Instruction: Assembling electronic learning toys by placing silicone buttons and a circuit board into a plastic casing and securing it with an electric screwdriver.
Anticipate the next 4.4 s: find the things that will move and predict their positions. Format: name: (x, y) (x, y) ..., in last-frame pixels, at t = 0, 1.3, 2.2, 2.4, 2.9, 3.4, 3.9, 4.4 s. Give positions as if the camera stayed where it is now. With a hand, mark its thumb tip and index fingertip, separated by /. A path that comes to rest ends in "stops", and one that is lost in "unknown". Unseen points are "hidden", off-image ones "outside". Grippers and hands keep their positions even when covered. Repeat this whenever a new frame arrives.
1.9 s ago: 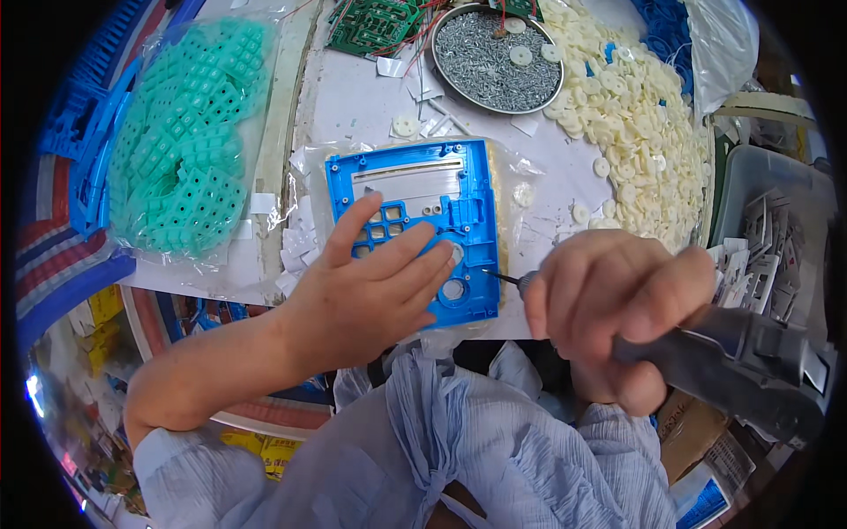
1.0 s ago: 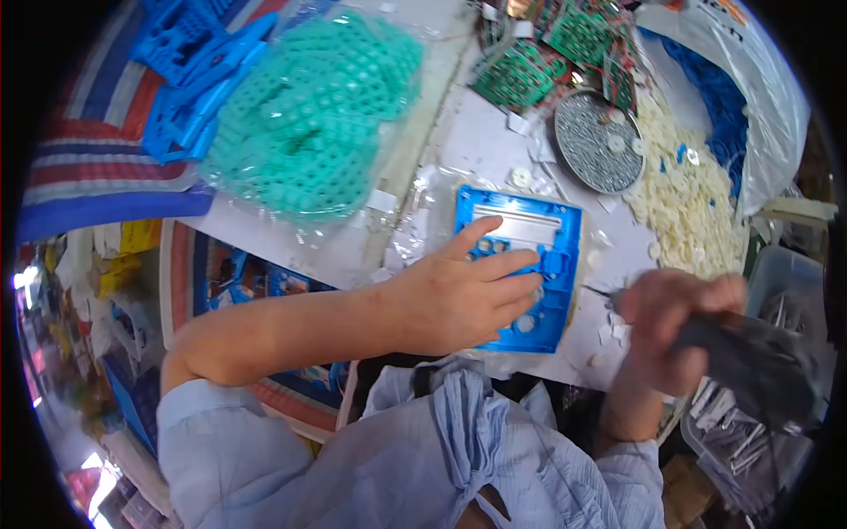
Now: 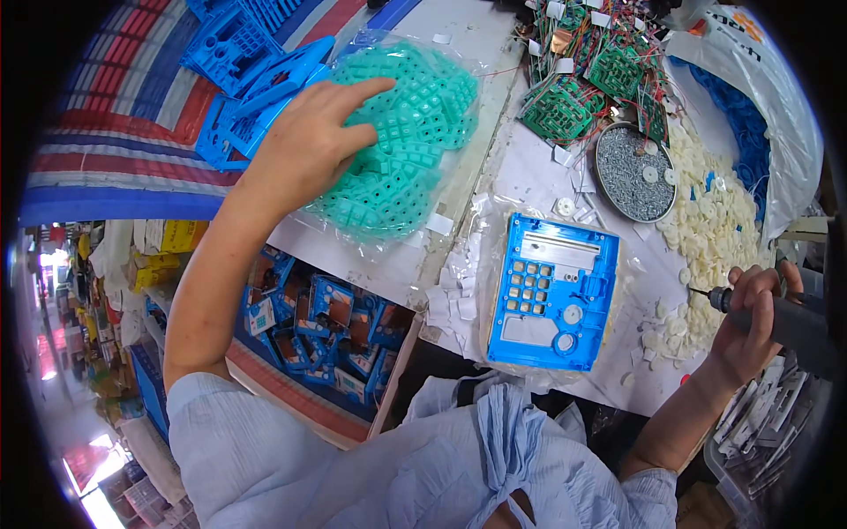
gray electric screwdriver: (787, 324) (799, 344) stops
brown-backed circuit board with wires: hidden hidden (617, 72) (617, 72) (638, 73) (672, 88) (566, 146) (555, 192)
left hand: (346, 140)/(378, 129) (479, 324)/(507, 311) (540, 113)/(505, 93) (594, 96)/(552, 82) (614, 65)/(598, 74) (637, 92)/(629, 74) (523, 162)/(536, 146) (504, 208)/(517, 185)
right hand: (770, 302)/(790, 260) (535, 330)/(536, 271) (532, 371)/(539, 297) (594, 262)/(606, 212) (649, 134)/(647, 121) (691, 113)/(676, 100) (653, 185)/(651, 169) (641, 244)/(637, 209)

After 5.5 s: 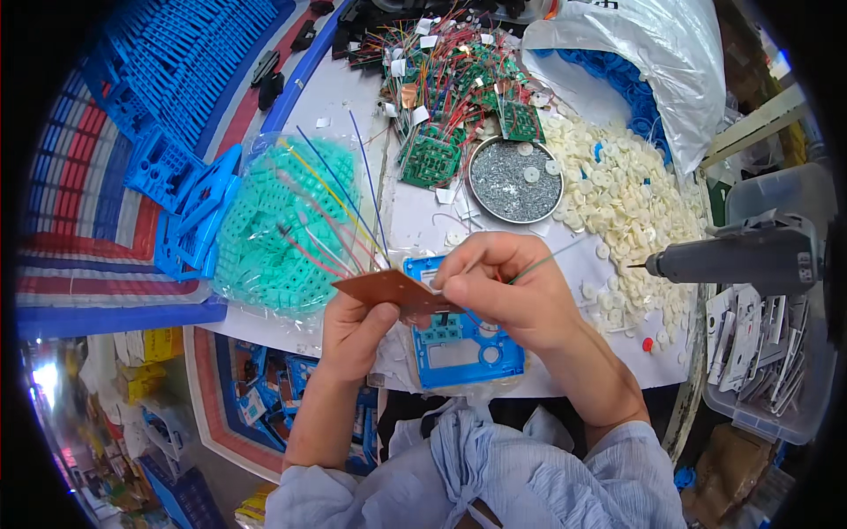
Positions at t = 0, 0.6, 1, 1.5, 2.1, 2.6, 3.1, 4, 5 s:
brown-backed circuit board with wires: (394, 292) (432, 320) (494, 382) (473, 317) (470, 315) (468, 316) (463, 318) (459, 320) (451, 321)
left hand: (389, 308)/(409, 274) (412, 337)/(426, 315) (472, 397)/(481, 379) (460, 398)/(469, 395) (456, 427)/(455, 415) (419, 394)/(416, 381) (419, 365)/(417, 357) (432, 386)/(433, 343) (514, 178)/(504, 174)
right hand: (454, 283)/(439, 283) (628, 428)/(618, 386) (515, 382)/(506, 346) (474, 310)/(466, 300) (465, 302)/(455, 283) (461, 305)/(458, 287) (455, 306)/(457, 283) (472, 405)/(463, 341) (773, 280)/(758, 211)

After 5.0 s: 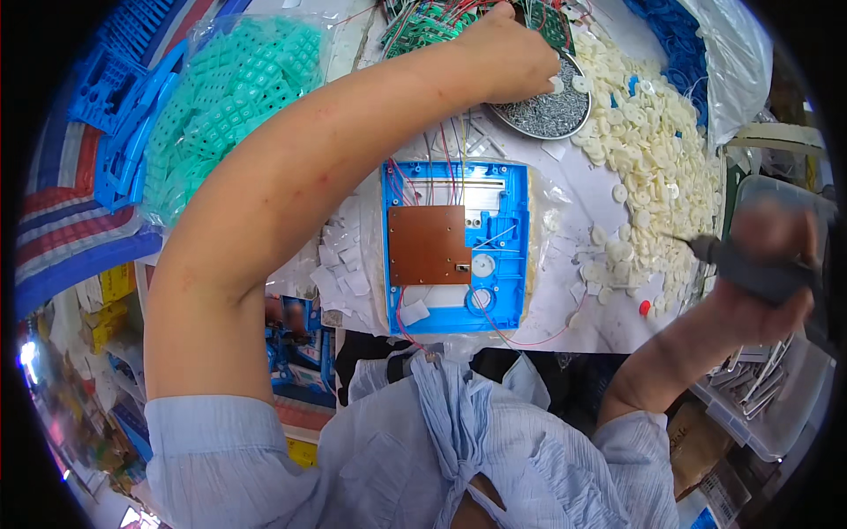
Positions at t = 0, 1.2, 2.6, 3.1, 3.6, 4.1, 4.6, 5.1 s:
gray electric screwdriver: (765, 270) (772, 221) (772, 221) (772, 221) (784, 226) (751, 347) (776, 346) (780, 225)
brown-backed circuit board with wires: (429, 245) (441, 238) (441, 234) (440, 237) (434, 239) (434, 217) (432, 246) (432, 246)
left hand: (532, 88)/(519, 81) (417, 284)/(414, 274) (413, 292)/(416, 285) (412, 293)/(407, 292) (432, 278)/(434, 272) (485, 274)/(487, 265) (520, 279)/(522, 268) (539, 134)/(542, 116)
right hand: (811, 309)/(815, 234) (461, 345)/(441, 309) (476, 330)/(474, 305) (473, 339)/(477, 319) (824, 253)/(809, 174) (652, 430)/(712, 241) (698, 418)/(757, 267) (754, 245)/(736, 113)

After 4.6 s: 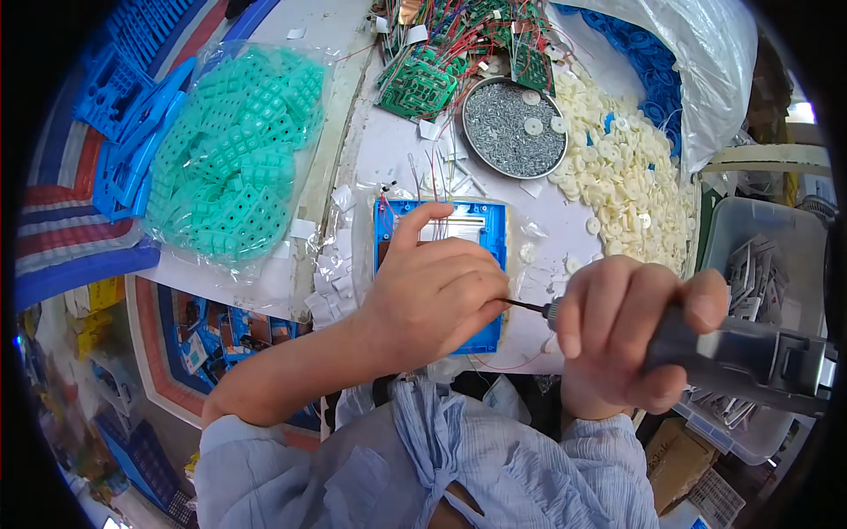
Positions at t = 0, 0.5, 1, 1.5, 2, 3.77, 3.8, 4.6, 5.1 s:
gray electric screwdriver: (721, 354) (738, 245) (702, 248) (615, 353) (552, 404) (593, 294) (604, 296) (536, 364) (565, 275)
brown-backed circuit board with wires: (385, 251) (385, 251) (385, 251) (385, 251) (425, 268) (421, 272) stops
left hand: (496, 308)/(496, 298) (516, 172)/(519, 154) (529, 119)/(518, 119) (416, 231)/(411, 222) (401, 302)/(401, 291) (410, 293)/(398, 294) (411, 294)/(403, 292) (395, 299)/(384, 292) (412, 333)/(395, 301)
right hand: (651, 420)/(697, 289) (705, 268)/(694, 148) (591, 251)/(605, 139) (448, 372)/(479, 260) (391, 354)/(416, 328) (429, 293)/(475, 236) (432, 301)/(478, 235) (364, 404)/(395, 287) (364, 278)/(401, 228)

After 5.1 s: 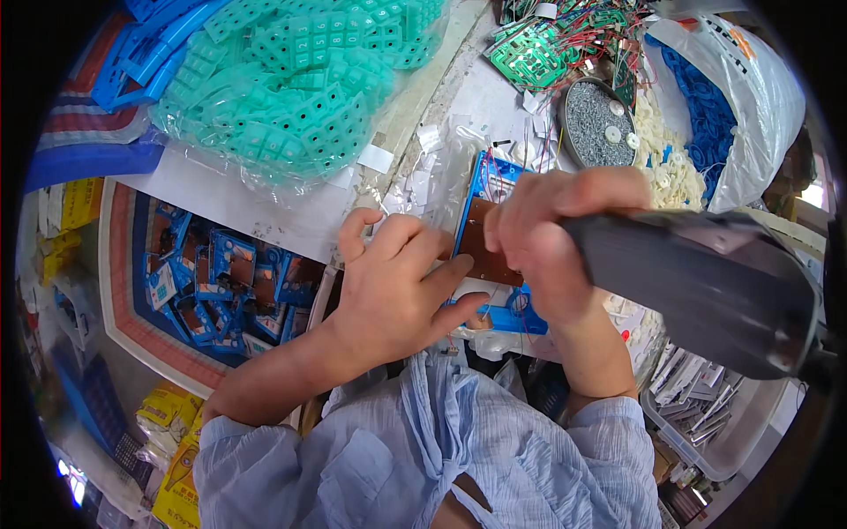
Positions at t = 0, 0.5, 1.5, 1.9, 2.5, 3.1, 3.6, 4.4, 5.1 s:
gray electric screwdriver: (688, 280) (743, 295) (765, 342) (770, 354) stops
left hand: (470, 302)/(463, 265) (447, 333)/(464, 307) (447, 313)/(475, 302) (459, 324)/(479, 310) (472, 290)/(474, 282) (475, 301)/(471, 290) (474, 277)/(485, 273) (464, 279)/(473, 278) (476, 289)/(480, 290)
right hand: (524, 235)/(569, 194) (683, 280)/(723, 154) (507, 324)/(505, 305) (504, 309)/(509, 304) (510, 284)/(514, 280) (509, 292)/(512, 285) stops

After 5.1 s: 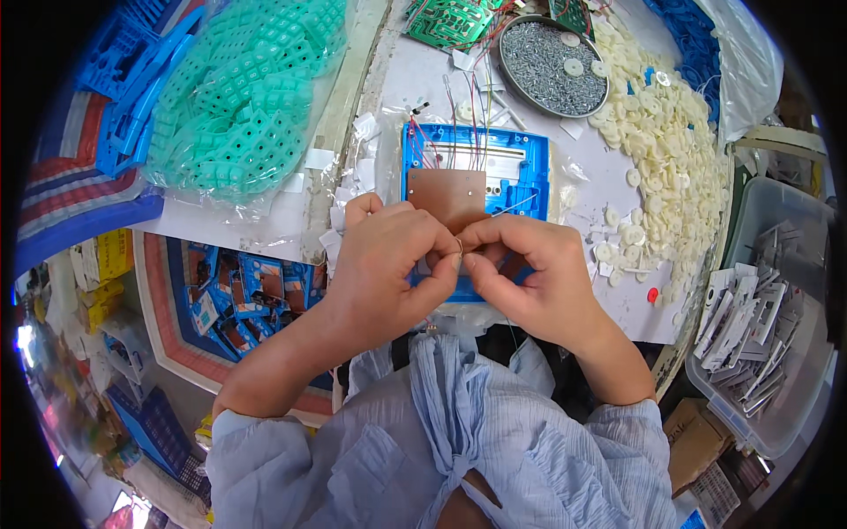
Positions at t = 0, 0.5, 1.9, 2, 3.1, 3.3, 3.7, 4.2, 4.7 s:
left hand: (439, 262)/(438, 262) (447, 257)/(444, 260) (450, 257)/(456, 256) (452, 259)/(455, 255) (442, 256)/(444, 253) (442, 256)/(449, 256) (444, 238)/(447, 232) (436, 253)/(443, 245) (433, 258)/(435, 248)
right hand: (472, 259)/(471, 246) (471, 256)/(471, 246) (474, 256)/(486, 251) (474, 257)/(486, 251) (477, 262)/(484, 254) (478, 257)/(483, 247) (471, 274)/(472, 261) (473, 279)/(464, 261) (490, 291)/(458, 264)

